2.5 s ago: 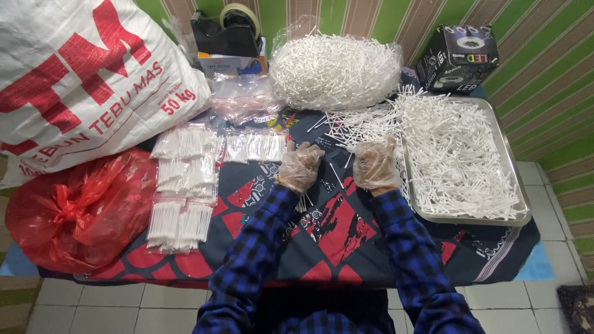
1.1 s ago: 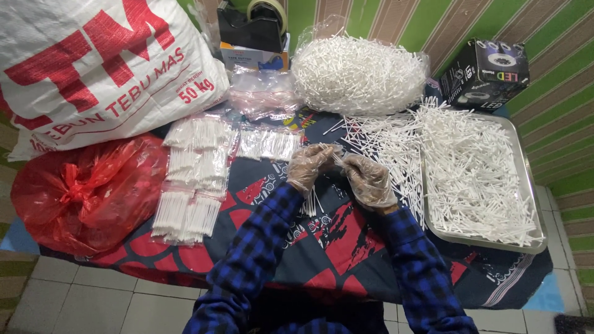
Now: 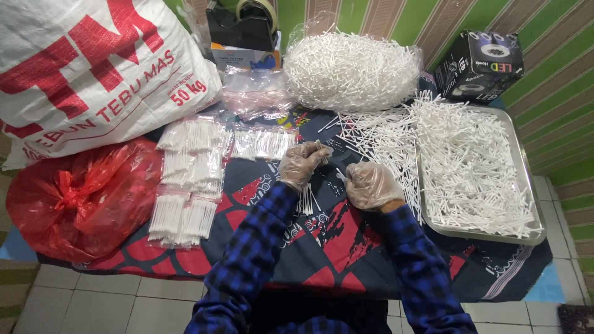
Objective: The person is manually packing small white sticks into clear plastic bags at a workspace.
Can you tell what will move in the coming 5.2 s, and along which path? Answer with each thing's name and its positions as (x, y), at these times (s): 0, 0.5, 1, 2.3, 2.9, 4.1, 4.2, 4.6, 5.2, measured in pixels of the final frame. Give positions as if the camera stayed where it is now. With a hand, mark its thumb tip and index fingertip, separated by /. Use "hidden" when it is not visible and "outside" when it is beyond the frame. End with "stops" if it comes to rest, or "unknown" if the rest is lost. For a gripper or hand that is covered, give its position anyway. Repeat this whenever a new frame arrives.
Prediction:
left hand: (332, 148)/(330, 145) (330, 151)/(330, 147) (330, 152)/(329, 147) (330, 153)/(331, 149) (331, 153)/(331, 150) (342, 157)/(338, 152) (338, 155)/(333, 150) (337, 163)/(335, 158) (338, 160)/(336, 154)
right hand: (347, 181)/(353, 181) (345, 165)/(346, 159) (347, 172)/(349, 173) (350, 176)/(352, 172) (351, 168)/(354, 164) (335, 160)/(335, 159) (340, 159)/(339, 158) (367, 157)/(372, 150) (370, 158)/(379, 153)

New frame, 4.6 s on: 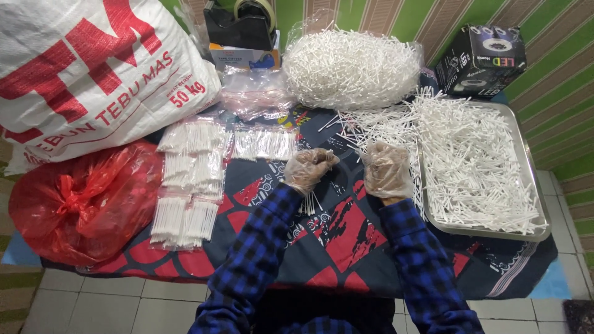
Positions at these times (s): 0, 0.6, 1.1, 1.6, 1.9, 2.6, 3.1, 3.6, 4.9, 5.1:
left hand: (336, 160)/(335, 156) (337, 158)/(335, 152) (339, 155)/(334, 147) (337, 156)/(333, 149) (337, 158)/(335, 153) (339, 166)/(342, 163) (340, 160)/(336, 155) (333, 169)/(330, 171) (294, 200)/(283, 193) (306, 207)/(283, 190)
right hand: (366, 154)/(372, 146) (370, 155)/(379, 150) (340, 158)/(338, 155) (339, 163)/(336, 159) (344, 161)/(339, 152) (342, 160)/(332, 153) (348, 149)/(350, 138) (336, 167)/(335, 159) (306, 183)/(303, 180) (314, 180)/(308, 179)

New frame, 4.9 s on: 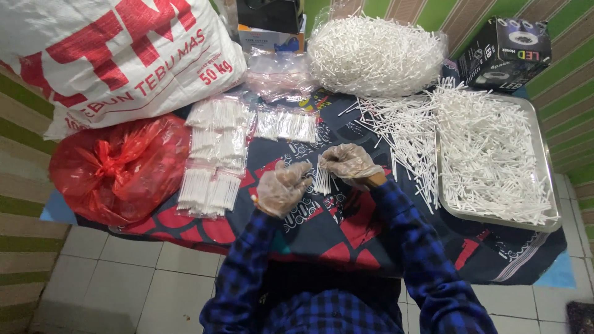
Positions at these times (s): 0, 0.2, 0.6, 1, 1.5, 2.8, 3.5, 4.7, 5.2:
left hand: (312, 180)/(301, 172) (323, 188)/(301, 170) (301, 196)/(296, 172) (314, 195)/(314, 179) (316, 191)/(306, 178) (363, 139)/(352, 139) (355, 144)/(357, 139) (365, 131)/(365, 128) (370, 149)/(372, 144)
right hand: (324, 164)/(322, 161) (333, 161)/(328, 160) (335, 194)/(330, 189) (323, 186)/(330, 187) (328, 184)/(334, 183) (395, 127)/(406, 123) (397, 132)/(402, 126) (367, 126)/(370, 121) (370, 133)/(369, 127)

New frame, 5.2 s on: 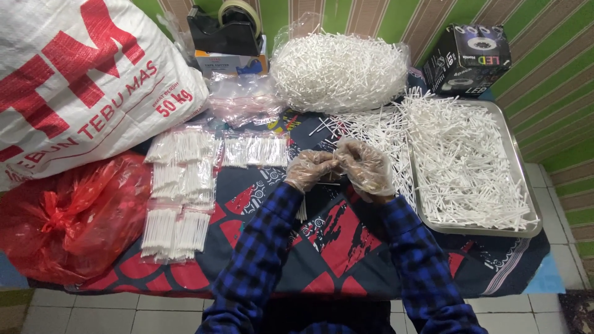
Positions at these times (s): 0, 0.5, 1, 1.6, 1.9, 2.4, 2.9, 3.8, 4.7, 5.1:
handful of white cotton swabs: (335, 161) (332, 153) (319, 144) (311, 143) (306, 142) (305, 144) (325, 161) (320, 146) (320, 147) (331, 157)
left hand: (344, 169)/(345, 163) (331, 148)/(334, 144) (320, 139)/(320, 132) (310, 137)/(312, 133) (305, 135)/(307, 130) (305, 135)/(307, 131) (329, 153)/(332, 149) (317, 141)/(317, 139) (329, 147)/(325, 140) (337, 163)/(339, 157)
right hand: (340, 155)/(339, 148) (347, 146)/(348, 147) (338, 153)/(338, 155) (328, 183)/(325, 171) (345, 163)/(345, 157) (342, 173)/(339, 171) (341, 169)/(347, 173) (344, 150)/(343, 152) (323, 153)/(322, 155) (335, 147)/(339, 144)

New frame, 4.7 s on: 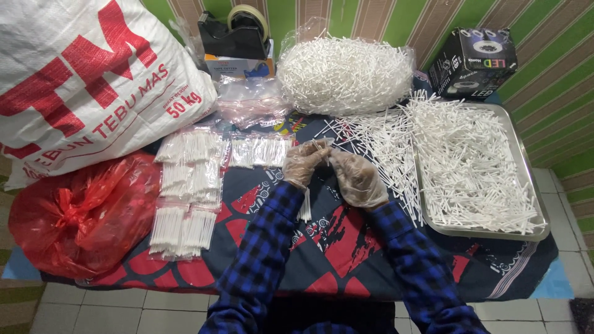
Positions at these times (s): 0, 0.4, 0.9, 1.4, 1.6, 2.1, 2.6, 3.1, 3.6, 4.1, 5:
handful of white cotton swabs: (326, 148) (336, 158) (337, 159) (333, 153) (332, 152) (333, 155) (332, 156) (334, 156) (332, 155) (332, 155) (338, 156)
left hand: (335, 148)/(330, 141) (342, 164)/(344, 159) (345, 166)/(348, 161) (336, 153)/(337, 149) (336, 153)/(337, 148) (337, 155)/(338, 149) (337, 155)/(338, 150) (338, 155)/(339, 150) (336, 152)/(337, 147) (341, 152)/(338, 146) (339, 158)/(337, 158)
right hand: (328, 154)/(328, 156) (340, 149)/(344, 146) (344, 156)/(349, 151) (355, 155)/(364, 150) (366, 167)/(370, 155) (363, 157)/(370, 155) (370, 164)/(378, 156) (366, 150)/(373, 143) (355, 143)/(355, 142) (342, 154)/(341, 153) (342, 148)/(344, 148)

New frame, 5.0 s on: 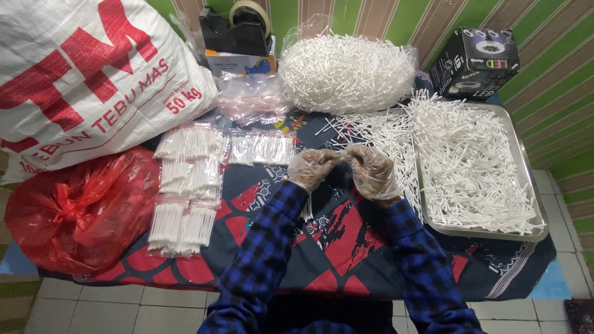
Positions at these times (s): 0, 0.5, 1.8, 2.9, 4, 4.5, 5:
handful of white cotton swabs: (339, 156) (337, 159) (327, 158) hidden hidden hidden hidden
left hand: (340, 158)/(338, 158) (345, 164)/(346, 161) (329, 165)/(330, 156) (300, 206)/(284, 200) (301, 213)/(299, 197) (283, 195)/(279, 186) (247, 149)/(248, 135)
right hand: (344, 148)/(345, 148) (356, 149)/(351, 139) (339, 157)/(324, 154) (311, 222)/(307, 214) (304, 226)/(309, 212) (332, 181)/(328, 192) (271, 124)/(270, 112)

